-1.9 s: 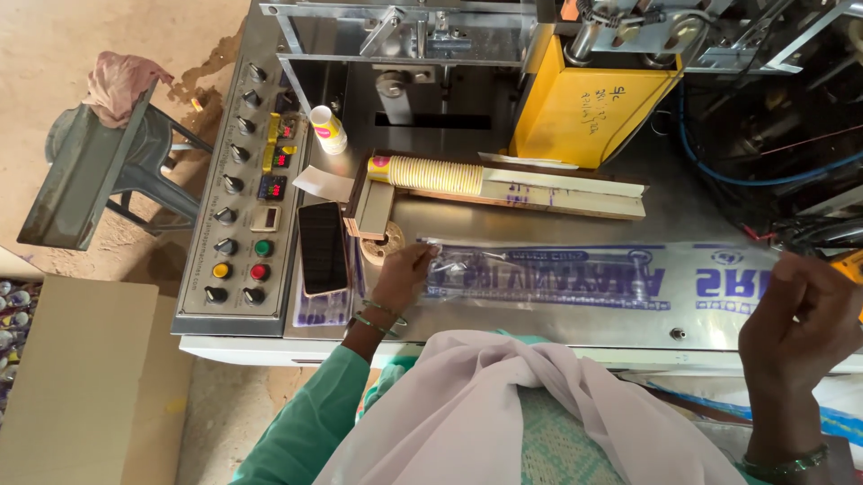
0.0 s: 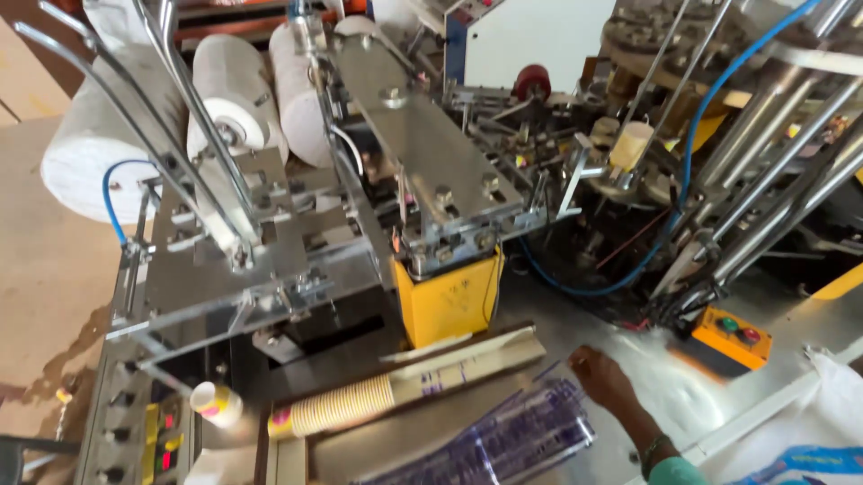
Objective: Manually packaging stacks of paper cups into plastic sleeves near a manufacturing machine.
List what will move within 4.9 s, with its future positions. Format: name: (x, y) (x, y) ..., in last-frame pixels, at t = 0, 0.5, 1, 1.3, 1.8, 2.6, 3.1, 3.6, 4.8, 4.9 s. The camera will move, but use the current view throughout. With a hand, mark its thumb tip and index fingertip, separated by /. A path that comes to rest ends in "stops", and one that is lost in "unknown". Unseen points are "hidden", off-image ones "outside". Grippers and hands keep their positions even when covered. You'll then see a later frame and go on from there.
clear plastic sleeve with purple print: (479, 442) (476, 449) (472, 457) (461, 468) (458, 482) outside stops
long stack of yellow paper cups: (332, 408) (332, 408) (332, 408) (332, 408) (332, 408) (332, 408) (332, 408) (340, 423) (314, 436) (314, 436)
short stack of yellow paper cups: (630, 145) (632, 139) (569, 248) (527, 322) (404, 401) hidden hidden hidden hidden hidden
right hand: (582, 344)/(586, 337) (604, 142)/(665, 115) (668, 46)/(700, 28) (504, 270)/(516, 241) (416, 408)/(411, 414) (460, 405)/(454, 398) (470, 463)/(483, 457) (384, 435)/(379, 404) (413, 435)/(406, 397) (410, 435)/(403, 397)

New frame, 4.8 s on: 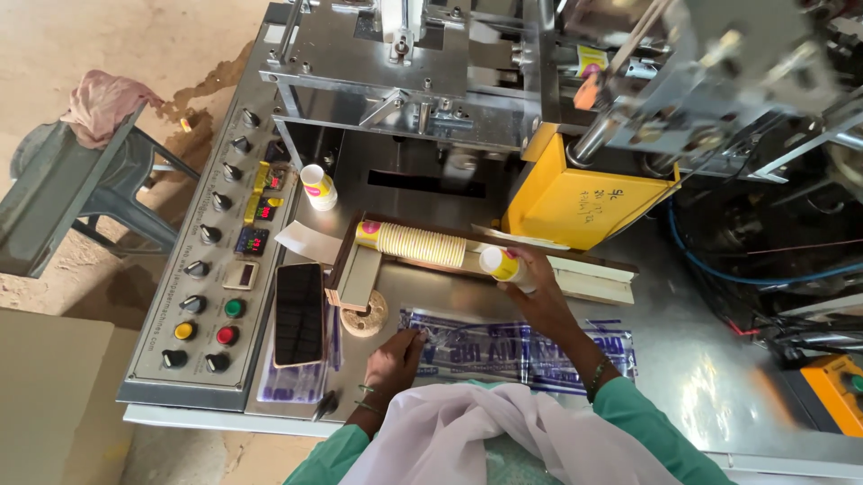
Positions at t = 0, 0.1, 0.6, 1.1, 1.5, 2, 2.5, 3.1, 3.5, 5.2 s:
long stack of yellow paper cups: (413, 244) (413, 244) (419, 245) (434, 246) (423, 244) (422, 244) (403, 240) (423, 244) stops
right hand: (501, 287)/(509, 251) (499, 285)/(507, 250) (474, 270)/(477, 236) (490, 264)/(494, 246) (442, 262)/(446, 236) (468, 274)/(472, 232) (502, 281)/(509, 241) (479, 268)/(478, 230) (503, 260)/(505, 241) outside

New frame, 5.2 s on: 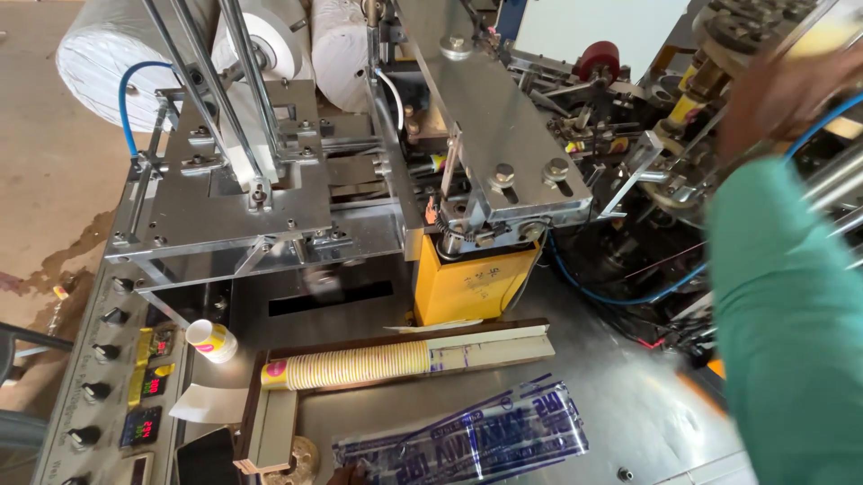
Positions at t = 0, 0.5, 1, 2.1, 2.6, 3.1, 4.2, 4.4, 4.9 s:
clear plastic sleeve with purple print: hidden (456, 436) (451, 449) (450, 453) (432, 434) (454, 413) (425, 384) (419, 386) (332, 385)
long stack of yellow paper cups: (347, 366) (347, 366) (347, 366) (355, 368) (351, 369) (391, 437) outside outside outside
short stack of yellow paper cups: (823, 38) (645, 237) (429, 352) (490, 354) stops
right hand: (739, 91)/(786, 91) (602, 232)/(622, 203) (456, 354)/(451, 357) (452, 363)/(444, 357) (435, 369)/(429, 343) outside/(391, 409) (390, 483)/(366, 406) outside/(363, 419) outside/(396, 459)

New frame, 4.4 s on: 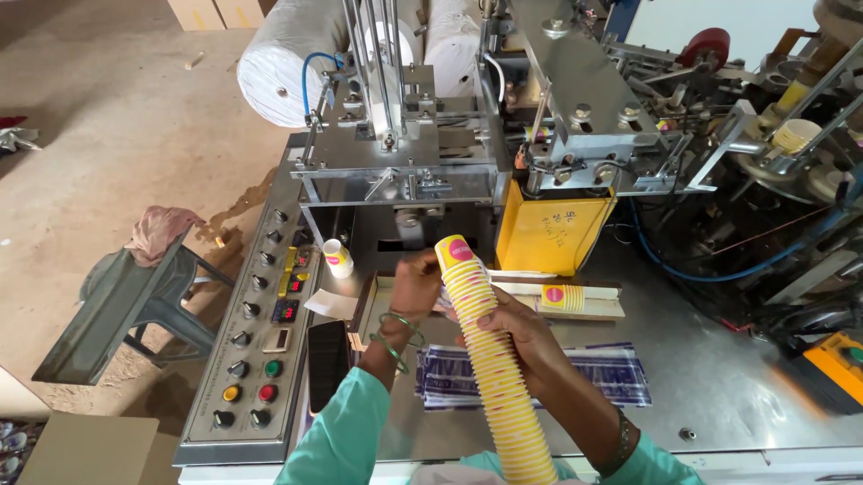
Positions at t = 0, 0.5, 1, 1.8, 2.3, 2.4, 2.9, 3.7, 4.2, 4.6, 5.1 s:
clear plastic sleeve with purple print: (504, 292) (453, 241) (449, 253) (513, 351) (497, 363) (500, 368) (532, 375) (587, 398) (507, 358) (524, 373) (515, 397)
long stack of yellow paper cups: (496, 361) (504, 375) (516, 383) (517, 368) (501, 368) (508, 372) (535, 377) (594, 407) (510, 365) (528, 376) (519, 400)
left hand: (452, 265)/(453, 259) (470, 288)/(472, 281) (482, 315)/(481, 309) (505, 455)/(504, 446) (560, 419)/(561, 412) (587, 441)/(588, 427) (547, 424)/(540, 317) (533, 340)/(546, 324) (503, 333)/(504, 327) (516, 364)/(504, 341) (506, 350)/(503, 332)
right hand: (486, 324)/(465, 287) (499, 357)/(485, 323) (525, 339)/(501, 334) (587, 448)/(575, 450) (541, 416)/(553, 385) (544, 401)/(550, 367) (583, 336)/(576, 338) (593, 315)/(585, 308) (521, 346)/(523, 346) (538, 330)/(533, 327) (527, 335)/(540, 321)

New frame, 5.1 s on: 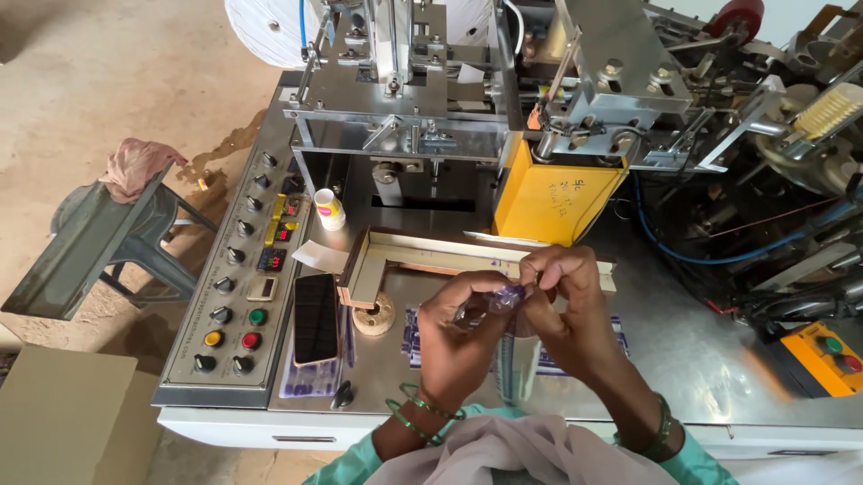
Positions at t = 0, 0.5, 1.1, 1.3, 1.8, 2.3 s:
clear plastic sleeve with purple print: (515, 353) (485, 364) (497, 371) (495, 377) (490, 375) (508, 364)
long stack of yellow paper cups: (515, 357) (485, 368) (497, 375) (495, 381) (490, 378) (508, 367)
left hand: (510, 306)/(508, 287) (475, 295)/(484, 281) (496, 357)/(485, 347) (497, 366)/(483, 354) (492, 365)/(475, 357) (501, 369)/(496, 347)
right hand: (530, 293)/(547, 279) (502, 328)/(511, 321) (519, 345)/(516, 321) (514, 347)/(509, 330) (515, 343)/(512, 321) (524, 316)/(522, 314)

